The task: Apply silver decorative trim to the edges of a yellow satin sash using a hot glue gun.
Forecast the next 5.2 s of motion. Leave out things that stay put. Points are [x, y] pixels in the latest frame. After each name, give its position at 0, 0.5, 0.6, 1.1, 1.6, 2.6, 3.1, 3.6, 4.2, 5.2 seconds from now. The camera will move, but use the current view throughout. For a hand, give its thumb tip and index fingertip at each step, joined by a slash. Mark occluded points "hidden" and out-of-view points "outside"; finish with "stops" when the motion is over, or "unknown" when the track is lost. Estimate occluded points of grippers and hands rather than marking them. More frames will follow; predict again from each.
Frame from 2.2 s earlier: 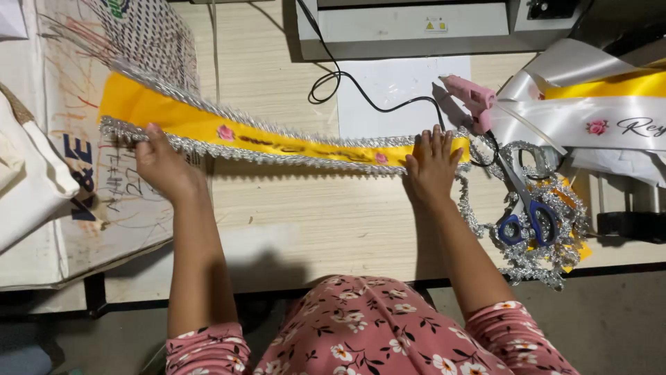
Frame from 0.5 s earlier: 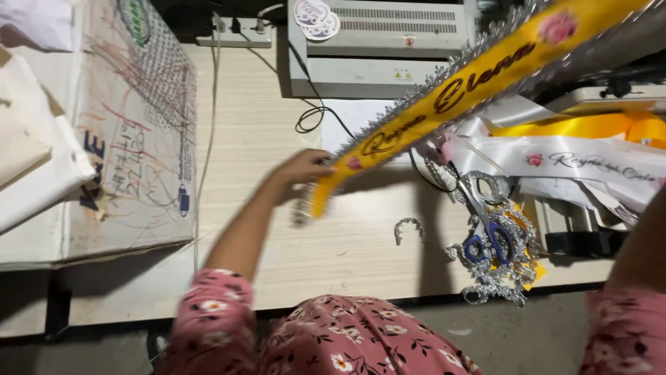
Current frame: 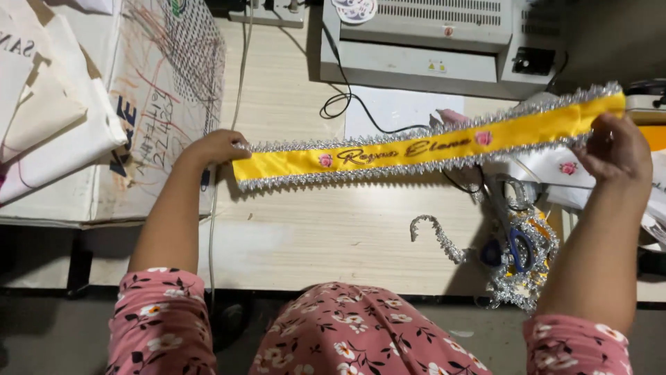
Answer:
yellow satin sash with silver edging: [401, 152] [378, 155] [365, 165] [350, 175] [351, 175] [362, 161] [364, 162] [362, 161] [365, 166] [309, 162]
left hand: [248, 157]/[244, 150] [226, 130]/[217, 119] [224, 130]/[216, 118] [215, 131]/[212, 120] [214, 130]/[212, 123] [207, 134]/[201, 125] [208, 138]/[202, 128] [202, 135]/[202, 123] [216, 140]/[210, 129] [159, 106]/[159, 105]
right hand: [607, 116]/[611, 111] [569, 173]/[577, 170] [547, 179]/[554, 176] [505, 201]/[506, 198] [499, 206]/[501, 204] [516, 184]/[514, 186] [527, 179]/[527, 182] [524, 181]/[523, 186] [524, 180]/[523, 188] [442, 176]/[441, 180]

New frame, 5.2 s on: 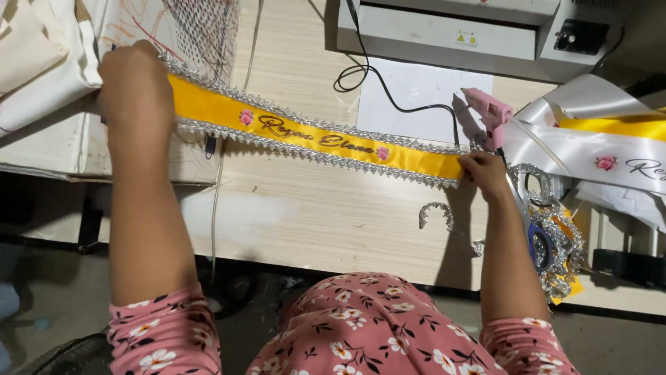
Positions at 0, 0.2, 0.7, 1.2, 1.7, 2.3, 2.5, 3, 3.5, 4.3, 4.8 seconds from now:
yellow satin sash with silver edging: [317, 136] [305, 135] [288, 134] [334, 140] [349, 141] stops
silver decorative trim strand: [448, 217] [448, 217] [448, 217] [448, 217] [444, 212] [452, 189] [448, 191] [433, 181] [440, 181] [442, 169] [437, 172]
left hand: [150, 66]/[150, 65] [148, 65]/[152, 65] [176, 70]/[177, 71] [367, 177]/[373, 160] [433, 206]/[432, 203] [444, 185]/[445, 169] [446, 192]/[448, 169] [435, 172]/[436, 145] [438, 164]/[438, 161] [436, 193]/[429, 189] [428, 190]/[431, 182]
right hand: [462, 157]/[461, 162] [447, 157]/[448, 163] [422, 156]/[426, 161] [452, 173]/[457, 165] [449, 205]/[450, 201] [440, 194]/[440, 191] [441, 196]/[435, 190] [429, 200]/[423, 202] [441, 195]/[436, 194] [441, 175]/[440, 175] [438, 168]/[436, 167]

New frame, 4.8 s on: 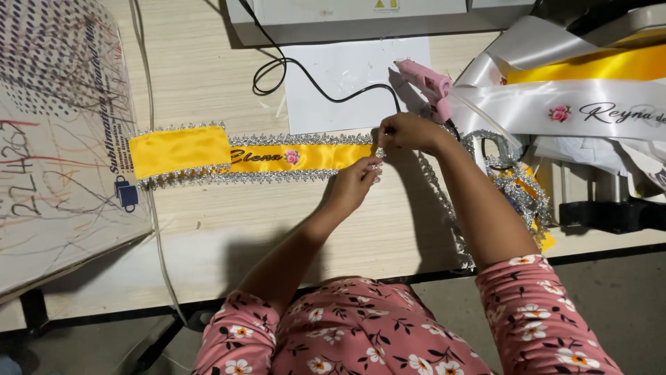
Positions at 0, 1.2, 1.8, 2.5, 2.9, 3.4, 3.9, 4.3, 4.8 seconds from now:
left hand: [376, 171]/[378, 161] [374, 175]/[377, 163] [375, 175]/[378, 165] [375, 177]/[377, 166] [375, 178]/[377, 166] [375, 176]/[377, 166] [375, 176]/[376, 163] [375, 176]/[376, 166] [363, 148]/[356, 130]
right hand: [381, 145]/[380, 144] [383, 139]/[379, 131] [379, 136]/[378, 130] [382, 139]/[380, 130] [383, 142]/[383, 134] [383, 144]/[382, 135] [381, 142]/[380, 133] [380, 143]/[381, 133] [400, 144]/[400, 144]

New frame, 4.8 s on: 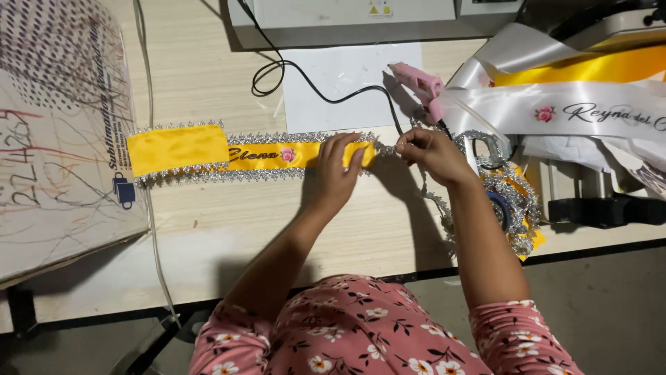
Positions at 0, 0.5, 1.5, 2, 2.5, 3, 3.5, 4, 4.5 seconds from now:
yellow satin sash with silver edging: [243, 156] [243, 161] [243, 161] [242, 161] [245, 169] [247, 171] stops
pink hot glue gun: [420, 84] [420, 84] [418, 76] [457, 58] [404, 136] [421, 112] [403, 137] [394, 131] [391, 130]
silver decorative trim strand: [388, 150] [379, 163] [389, 218] [381, 224] stops
left hand: [364, 151]/[358, 135] [357, 161]/[358, 151] [355, 237]/[349, 235] [360, 179]/[363, 151] [363, 181]/[364, 155] [365, 181]/[366, 155] [363, 176]/[362, 148] stops
right hand: [398, 149]/[399, 150] [392, 164]/[390, 163] [417, 91]/[428, 80] [454, 74]/[455, 64] [415, 150]/[417, 149] [433, 118]/[432, 113] [418, 149]/[415, 138] [409, 142]/[415, 137] [406, 142]/[418, 138]

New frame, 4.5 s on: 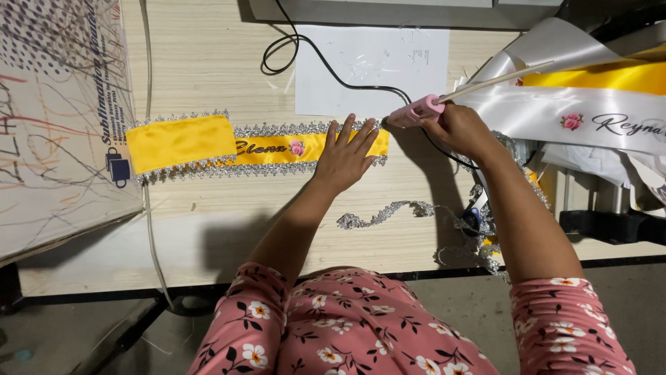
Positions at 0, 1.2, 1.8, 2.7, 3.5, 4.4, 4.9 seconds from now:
pink hot glue gun: [418, 112] [416, 120] [415, 129] [415, 140] [419, 130] [430, 121] [476, 81]
right hand: [424, 125]/[436, 122] [423, 132]/[442, 130] [422, 142]/[438, 136] [423, 153]/[438, 142] [426, 143]/[438, 138] [437, 132]/[437, 124] [470, 99]/[476, 87]

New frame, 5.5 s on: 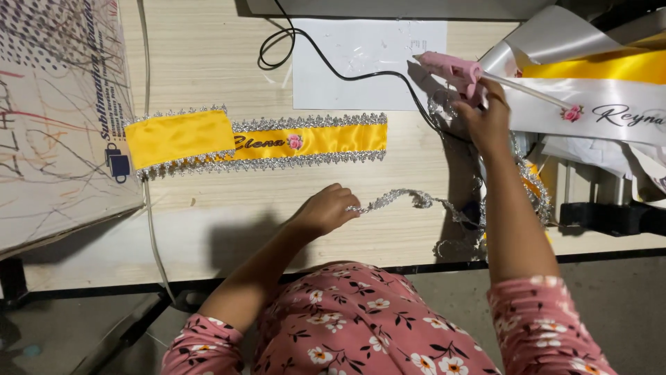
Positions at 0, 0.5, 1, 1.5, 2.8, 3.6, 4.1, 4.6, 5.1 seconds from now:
pink hot glue gun: [453, 71] [472, 79] stops
silver decorative trim strand: [392, 196] [402, 179] [428, 125] [527, 69] [431, 115] [416, 113] [406, 127] stops
left hand: [357, 217]/[355, 210] [390, 182]/[390, 178] [427, 117]/[425, 117] [514, 54]/[525, 45] [436, 92]/[427, 92] [415, 95]/[411, 94] [406, 105]/[396, 102] stops
right hand: [457, 105]/[480, 82] [414, 176]/[410, 172] [439, 123]/[445, 113] [462, 158]/[487, 159] [436, 142]/[436, 143] [421, 138]/[421, 135] [408, 153]/[410, 150] [404, 155]/[404, 157] [401, 154]/[405, 157]

